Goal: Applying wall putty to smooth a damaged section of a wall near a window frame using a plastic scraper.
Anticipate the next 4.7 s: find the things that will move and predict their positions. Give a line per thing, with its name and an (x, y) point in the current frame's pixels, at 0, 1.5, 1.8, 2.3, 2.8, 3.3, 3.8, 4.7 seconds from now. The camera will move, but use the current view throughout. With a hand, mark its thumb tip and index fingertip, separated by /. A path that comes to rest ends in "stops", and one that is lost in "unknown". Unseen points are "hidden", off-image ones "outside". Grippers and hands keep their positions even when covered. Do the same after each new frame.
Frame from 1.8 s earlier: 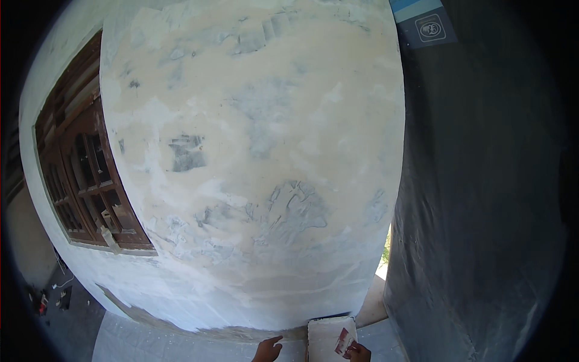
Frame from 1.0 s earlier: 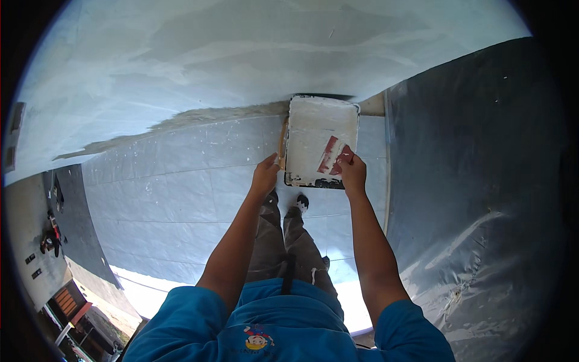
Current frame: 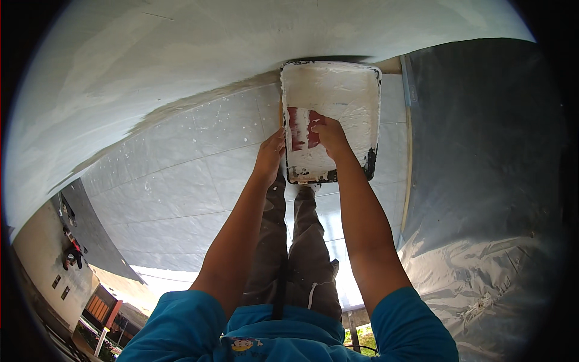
red plastic putty scraper: (304, 129) (330, 133) (350, 141) hidden hidden hidden hidden hidden
left hand: (282, 135)/(284, 128) (275, 140)/(275, 129) (272, 150)/(273, 130) unknown
right hand: (312, 127)/(308, 122) (341, 136)/(335, 124) (359, 150)/(355, 130) unknown

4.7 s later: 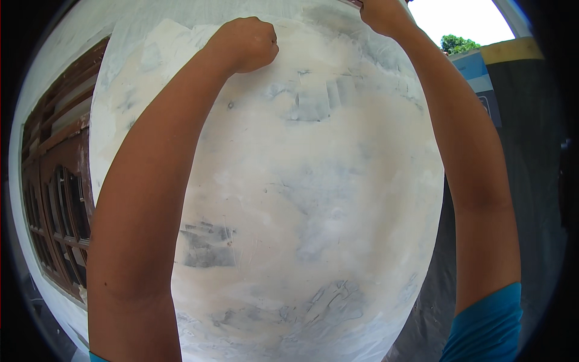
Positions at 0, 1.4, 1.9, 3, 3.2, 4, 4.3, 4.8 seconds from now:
red plastic putty scraper: (353, 3) (307, 48) (317, 59) (354, 49) (399, 46) (304, 39) (260, 45) (297, 20)
left hand: (269, 42)/(266, 46) (256, 42)/(254, 44) (251, 44)/(250, 45) (253, 43)/(252, 44) (265, 40)/(264, 41) (228, 37)/(231, 35) (209, 42)/(218, 37) (215, 43)/(229, 39)
right hand: (364, 15)/(353, 11) (335, 52)/(319, 45) (342, 68)/(331, 63) (376, 64)/(368, 56) (407, 55)/(405, 52) (340, 12)/(335, 9) (294, 51)/(283, 44) (324, 31)/(307, 21)

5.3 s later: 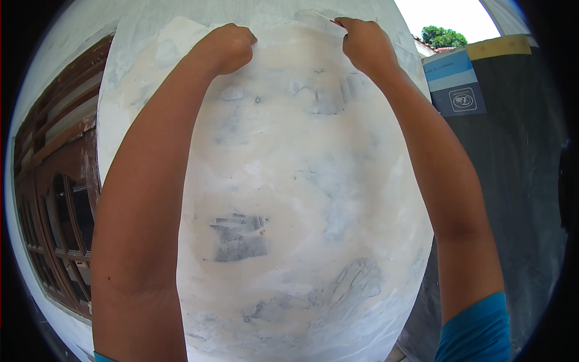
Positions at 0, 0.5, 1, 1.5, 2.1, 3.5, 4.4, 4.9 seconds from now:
red plastic putty scraper: (337, 24) (378, 28) (349, 22) (323, 25) (291, 32) (360, 360) outside outside
left hand: (237, 43)/(248, 40) (240, 45)/(253, 39) (240, 44)/(253, 39) (238, 42)/(254, 35) (233, 48)/(249, 40) outside outside outside
right hand: (349, 40)/(340, 34) (382, 40)/(377, 33) (359, 38)/(353, 29) (331, 21)/(320, 13) (314, 40)/(304, 37) outside/(365, 360) outside outside

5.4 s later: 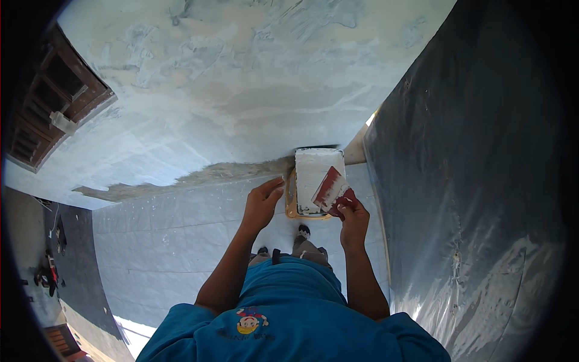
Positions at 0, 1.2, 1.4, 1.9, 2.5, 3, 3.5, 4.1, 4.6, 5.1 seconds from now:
red plastic putty scraper: (334, 193) (314, 172) (310, 171) (315, 184) (329, 180) (330, 183) (339, 176) (349, 165) (285, 137) (178, 140)
left hand: (279, 190)/(280, 180) (299, 194)/(295, 190) (298, 197)/(293, 193) (298, 195)/(294, 191) (291, 192)/(288, 188) (290, 192)/(287, 188) (297, 191)/(293, 185) (292, 164)/(287, 156) (191, 155)/(202, 144) (115, 171)/(130, 154)
right hand: (340, 205)/(339, 196) (317, 174)/(311, 172) (314, 175)/(310, 173) (319, 188)/(313, 184) (337, 180)/(333, 173) (337, 186)/(337, 181) (345, 181)/(345, 175) (356, 170)/(355, 157) (294, 146)/(295, 130) (186, 145)/(186, 130)

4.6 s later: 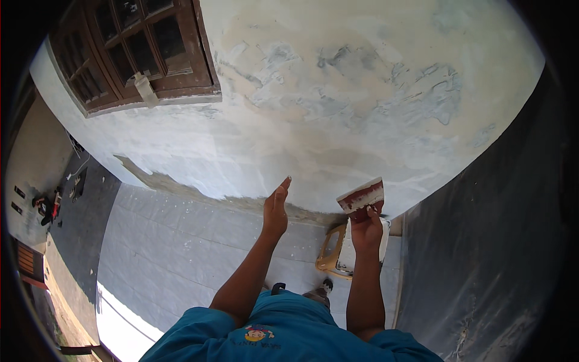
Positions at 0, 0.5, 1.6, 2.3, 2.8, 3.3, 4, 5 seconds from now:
red plastic putty scraper: (363, 199) (274, 168) (240, 143) outside hidden hidden hidden hidden
left hand: (281, 187)/(289, 179) (194, 166)/(212, 157) (190, 115)/(205, 110) outside unknown
right hand: (369, 210)/(372, 196) (283, 176)/(284, 162) (240, 151)/(252, 139) outside unknown

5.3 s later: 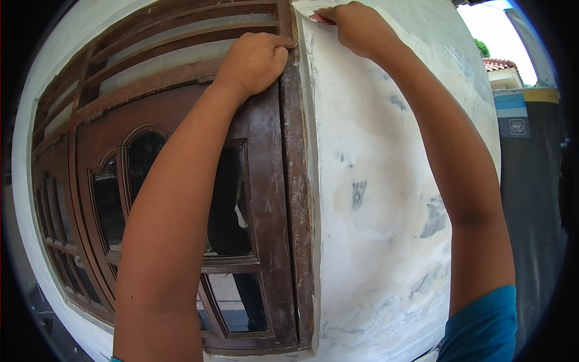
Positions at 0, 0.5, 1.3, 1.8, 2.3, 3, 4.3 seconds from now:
red plastic putty scraper: (316, 12) (319, 22) (334, 10) (345, 48) (341, 16) outside (360, 206)
right hand: (350, 24)/(324, 13) (353, 30)/(323, 17) (368, 29)/(334, 13) (377, 60)/(351, 41) (370, 30)/(350, 17) (339, 0)/outside (371, 224)/(358, 200)

